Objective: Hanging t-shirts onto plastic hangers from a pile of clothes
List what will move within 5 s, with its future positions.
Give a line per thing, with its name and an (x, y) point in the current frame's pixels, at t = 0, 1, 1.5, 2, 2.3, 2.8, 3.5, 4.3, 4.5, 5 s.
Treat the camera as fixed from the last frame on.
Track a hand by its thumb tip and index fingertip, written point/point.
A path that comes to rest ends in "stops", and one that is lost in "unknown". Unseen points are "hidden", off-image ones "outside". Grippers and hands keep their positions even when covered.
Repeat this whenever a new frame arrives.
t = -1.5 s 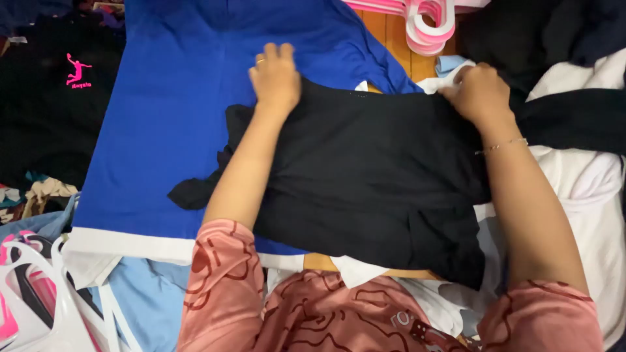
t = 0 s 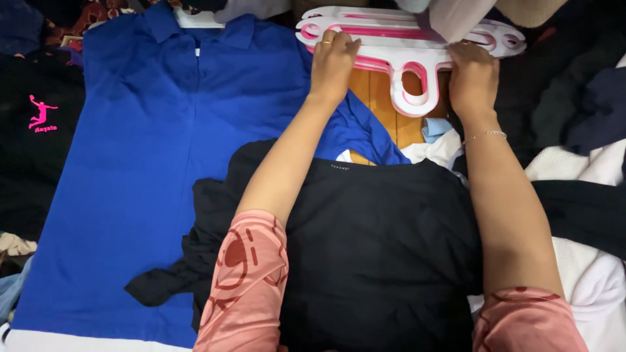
black long-sleeved shirt: (377, 254) (377, 254) (365, 246) (358, 246) (362, 252) (358, 255) (351, 268) (342, 263) (329, 274) (319, 263)
white plastic hanger: (411, 51) (370, 69) (437, 109) (433, 117) (433, 122) (420, 131) (354, 148) (333, 150) (328, 152) (302, 116)
left hand: (354, 48)/(354, 43) (286, 69)/(294, 64) (291, 108)/(295, 107) (282, 141)/(278, 138) (275, 143)/(285, 139) (277, 144)/(284, 125) (301, 146)/(302, 122) (313, 150)/(320, 129) (268, 131)/(282, 108) (269, 140)/(243, 122)
right hand: (457, 60)/(449, 48) (416, 80)/(412, 53) (478, 118)/(472, 96) (472, 130)/(471, 109) (471, 136)/(468, 115) (460, 144)/(452, 122) (389, 160)/(383, 138) (354, 162)/(346, 140) (349, 163)/(344, 143) (341, 180)/(339, 177)

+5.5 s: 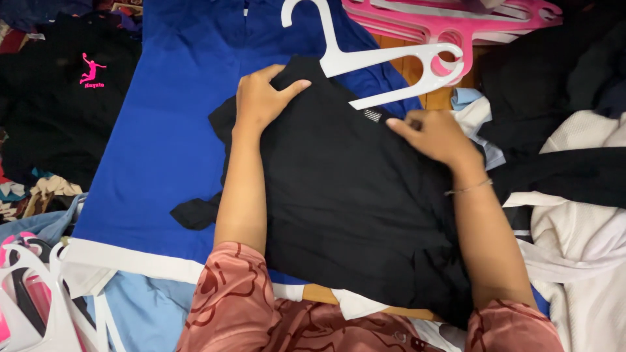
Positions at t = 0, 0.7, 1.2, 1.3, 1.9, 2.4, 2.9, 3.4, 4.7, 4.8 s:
black long-sleeved shirt: (347, 196) (361, 201) (366, 210) (366, 211) (361, 200) (367, 200) (371, 203) (371, 206) (338, 172) (333, 168)
white plastic hanger: (337, 64) (356, 97) (390, 124) (393, 124) (395, 110) (389, 103) (395, 92) (391, 90) (314, 37) (309, 27)
left hand: (307, 84)/(287, 71) (322, 105)/(310, 84) (361, 128)/(345, 104) (364, 126)/(352, 107) (325, 89)/(313, 97) (322, 102)/(307, 96) (326, 99)/(308, 91) (325, 97)/(300, 107) (191, 111)/(207, 92) (188, 115)/(199, 92)
right hand: (393, 124)/(409, 137) (456, 144)/(472, 132) (440, 138)/(444, 126) (422, 142)/(434, 131) (412, 127)/(417, 101) (473, 125)/(482, 122) (446, 111)/(445, 96) (432, 132)/(454, 77) (368, 90)/(370, 40) (360, 81)/(365, 32)

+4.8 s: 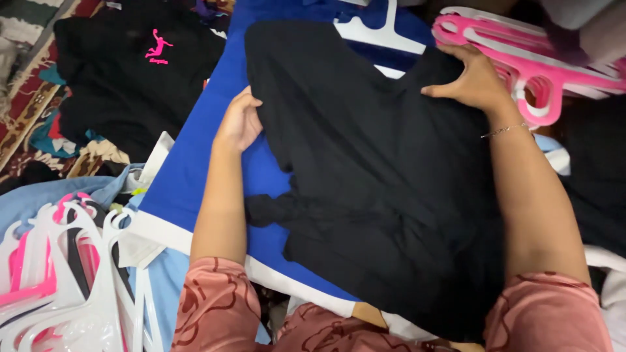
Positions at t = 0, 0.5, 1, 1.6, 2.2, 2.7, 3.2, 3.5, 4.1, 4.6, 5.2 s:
black long-sleeved shirt: (386, 176) (369, 137) (338, 112) (321, 112) (326, 114) (331, 114) (336, 121) (343, 120) (353, 131) (322, 136) (297, 127)
white plastic hanger: (381, 36) outside outside outside outside outside outside hidden hidden hidden hidden
left hand: (258, 105)/(272, 84) (281, 113)/(290, 100) (231, 82)/(224, 83) (151, 67)/(172, 55) (197, 113)/(175, 77) (174, 84)/(170, 80) (248, 117)/(233, 147) (271, 153)/(258, 154) (298, 183)/(268, 128) (205, 165)/(207, 133) (100, 154)/(101, 132)
right hand: (428, 94)/(441, 48) (402, 40)/(411, 4) (363, 18)/outside (360, 26)/outside (358, 35)/(374, 3) (361, 32)/(383, 2) (363, 84)/(360, 68) (373, 127)/(376, 123) (407, 166)/(407, 161) (424, 181)/(433, 153) (405, 223)/(378, 196)

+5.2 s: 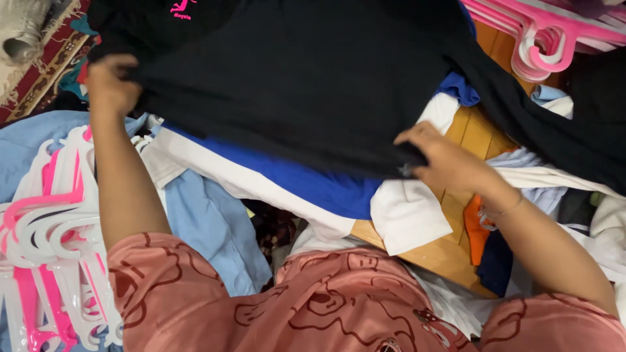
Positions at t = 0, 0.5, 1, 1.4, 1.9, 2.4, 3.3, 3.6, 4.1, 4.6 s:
black long-sleeved shirt: (323, 68) (321, 76) (305, 87) (313, 92) (314, 93) (313, 94) (311, 95) (315, 94) (329, 81) (320, 89)
left hand: (131, 85)/(133, 63) (156, 93)/(157, 87) (127, 87)/(126, 83) (136, 137)/(114, 112) (289, 131)/(287, 124) (323, 182)/(322, 174) (376, 149)/(379, 148) (431, 96)/(442, 83) (447, 82)/(453, 62) (427, 53)/(435, 53)
right hand: (423, 172)/(398, 143) (413, 177)/(409, 153) (424, 192)/(407, 167) (415, 225)/(411, 192) (383, 177)/(384, 172) (363, 206)/(363, 197) (448, 110)/(447, 99) (510, 133)/(542, 99) (503, 131)/(506, 132) (410, 121)/(402, 120)

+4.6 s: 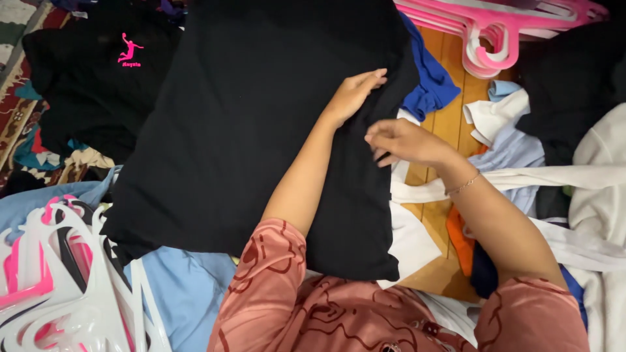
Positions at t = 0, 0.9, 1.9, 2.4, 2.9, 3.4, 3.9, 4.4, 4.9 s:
black long-sleeved shirt: (279, 127) (276, 88) (276, 88) (268, 123) (268, 119) (254, 116) stops
cream white long-sleeved garment: (599, 186) (599, 186) (599, 186) (599, 186) outside (624, 183) outside stops
left hand: (378, 73)/(386, 71) (292, 48)/(274, 30) (333, 47)/(330, 47) (380, 123)/(360, 124) (424, 158)/(427, 119) (510, 153)/(500, 154) outside outside outside
right hand: (373, 140)/(366, 139) (320, 35)/(321, 8) (365, 23)/(360, 18) (403, 133)/(406, 126) (449, 217)/(439, 220) (553, 141)/(548, 132) outside outside outside

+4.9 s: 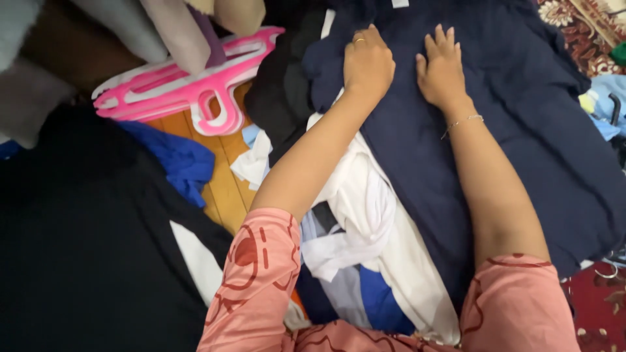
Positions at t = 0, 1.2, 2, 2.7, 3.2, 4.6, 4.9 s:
navy blue shirt: (479, 137) (455, 149) (445, 148) (452, 158) (468, 161) (467, 189) (455, 162)
left hand: (382, 50)/(366, 23) (358, 36)/(355, 33) (355, 33)/(349, 26) (382, 54)/(391, 41) (390, 98)/(385, 98) (357, 164)/(359, 160) (340, 166)/(341, 159)
right hand: (420, 57)/(428, 36) (450, 19)/(458, 5) (448, 27)/(463, 6) (495, 49)/(491, 51) (492, 75)/(493, 74) (470, 182)/(486, 153) (492, 163)/(480, 147)

